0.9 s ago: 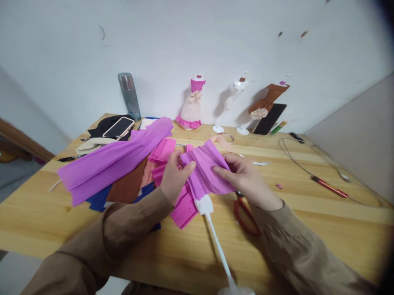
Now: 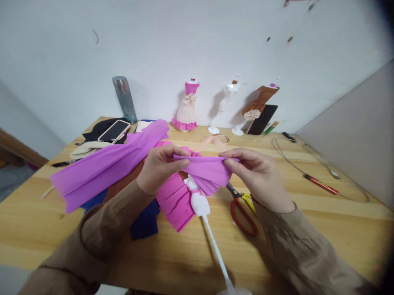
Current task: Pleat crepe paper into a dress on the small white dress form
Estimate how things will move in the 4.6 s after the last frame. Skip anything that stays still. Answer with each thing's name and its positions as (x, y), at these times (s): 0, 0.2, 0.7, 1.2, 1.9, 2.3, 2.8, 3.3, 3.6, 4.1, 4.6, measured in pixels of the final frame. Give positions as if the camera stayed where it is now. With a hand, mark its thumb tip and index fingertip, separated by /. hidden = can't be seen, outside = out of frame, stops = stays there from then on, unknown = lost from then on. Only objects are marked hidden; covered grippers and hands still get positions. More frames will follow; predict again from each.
small purple crepe paper piece: (207, 172) (207, 170) (201, 172) (202, 172) (203, 172) (201, 173) (200, 175) (199, 178) (199, 174) (202, 171) (204, 174)
left hand: (194, 162)/(190, 156) (191, 158)/(187, 157) (192, 158)/(188, 151) (191, 159)/(189, 154) (190, 160)/(191, 155) (190, 157)/(184, 157) (186, 157)/(184, 151) (182, 159)/(177, 159) (180, 159)/(178, 159) (184, 155)/(176, 154) (188, 154)/(178, 158)
right hand: (222, 160)/(219, 159) (222, 156)/(222, 159) (226, 157)/(228, 153) (225, 160)/(228, 158) (227, 159)/(232, 156) (225, 155)/(231, 153) (219, 161)/(223, 155) (216, 162)/(223, 164) (220, 158)/(226, 163) (225, 155)/(231, 156) (230, 158)/(233, 163)

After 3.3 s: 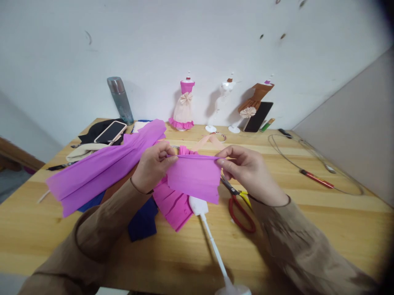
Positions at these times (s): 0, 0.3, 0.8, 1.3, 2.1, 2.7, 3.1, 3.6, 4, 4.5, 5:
small purple crepe paper piece: (195, 177) (195, 173) (198, 171) (199, 174) (193, 168) (195, 153) (198, 158) (198, 159) (198, 151) (198, 159) (197, 156)
right hand: (212, 161)/(219, 163) (215, 157)/(222, 161) (220, 154)/(226, 155) (225, 156)/(228, 161) (216, 159)/(221, 163) (220, 155)/(224, 157) (223, 155)/(229, 154) (219, 154)/(221, 153) (222, 155)/(225, 157) (223, 155)/(227, 157) (221, 160)/(225, 163)

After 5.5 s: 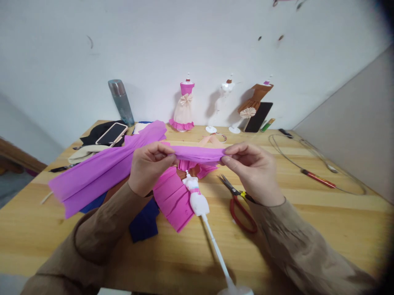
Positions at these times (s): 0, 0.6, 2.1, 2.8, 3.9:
right hand: (219, 157)/(224, 156) (219, 155)/(219, 156) (216, 159)/(218, 157) (217, 156)/(214, 155) (216, 156)/(214, 155)

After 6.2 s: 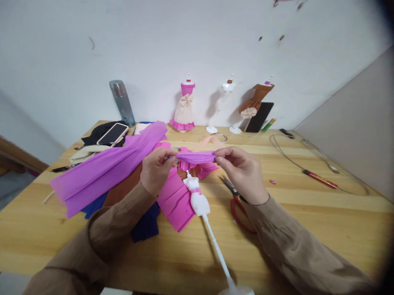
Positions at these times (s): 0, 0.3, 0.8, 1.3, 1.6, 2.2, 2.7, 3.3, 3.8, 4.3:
small purple crepe paper piece: (196, 157) (197, 158) (197, 164) (194, 162) (195, 159) (196, 160) (198, 168) (200, 175) (201, 163) (204, 175)
left hand: (176, 157)/(179, 155) (177, 158)/(179, 158) (181, 165)/(181, 156) (175, 162)/(174, 161) (180, 159)/(172, 159) (179, 158)/(172, 155) (181, 175)/(184, 164) (196, 180)/(189, 186) (194, 171)/(182, 182) (201, 178)/(188, 189)
right hand: (215, 157)/(213, 156) (215, 158)/(215, 158) (216, 161)/(217, 159) (211, 161)/(209, 161) (215, 158)/(214, 161) (217, 160)/(217, 163) (213, 161)/(219, 159) (213, 172)/(211, 171) (224, 151)/(209, 155) (200, 193)/(192, 175)

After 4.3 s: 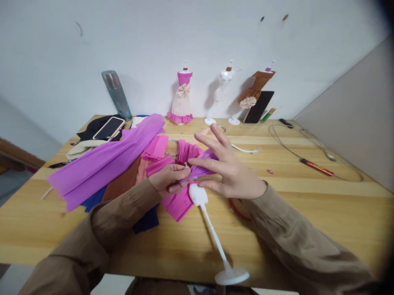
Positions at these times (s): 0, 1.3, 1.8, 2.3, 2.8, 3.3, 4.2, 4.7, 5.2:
small purple crepe paper piece: (201, 166) (204, 172) (201, 160) (195, 155) (198, 167) (187, 147) (197, 156) (202, 156) (195, 161)
left hand: (198, 168)/(185, 180) (201, 178)/(194, 182) (188, 165)/(190, 170) (181, 157)/(180, 165) (191, 173)/(186, 181) (190, 165)/(192, 161) (181, 164)/(181, 175) (187, 167)/(191, 167) (197, 170)/(197, 168)
right hand: (198, 183)/(189, 166) (198, 174)/(200, 179) (211, 168)/(205, 133) (220, 152)/(220, 151) (201, 184)/(191, 165) (204, 157)/(202, 163) (194, 169)/(189, 169) (190, 166)/(198, 172) (187, 168)/(201, 171)

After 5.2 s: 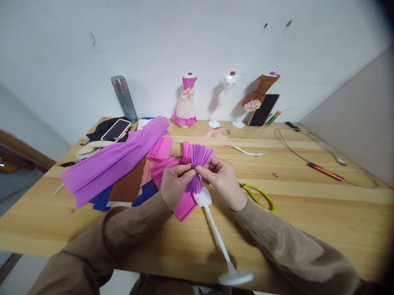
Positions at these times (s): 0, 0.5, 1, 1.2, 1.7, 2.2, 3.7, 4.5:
small purple crepe paper piece: (199, 162) (199, 160) (194, 164) (196, 163) (196, 162) (197, 162) (199, 160) (181, 159)
small white dress form with pink waistband: (205, 204) (205, 204) (205, 204) (205, 204) (205, 204) (205, 204) (205, 204) (212, 198)
left hand: (201, 171)/(201, 169) (193, 168)/(192, 161) (194, 170)/(191, 161) (193, 169)/(190, 161) (192, 169)/(190, 161) (193, 169)/(191, 161) (200, 174)/(200, 165) (181, 154)/(183, 163)
right hand: (191, 169)/(205, 172) (188, 170)/(202, 180) (191, 172)/(204, 177) (190, 172)/(203, 178) (187, 174)/(200, 181) (186, 178)/(202, 184) (189, 176)/(196, 183) (200, 185)/(207, 187)

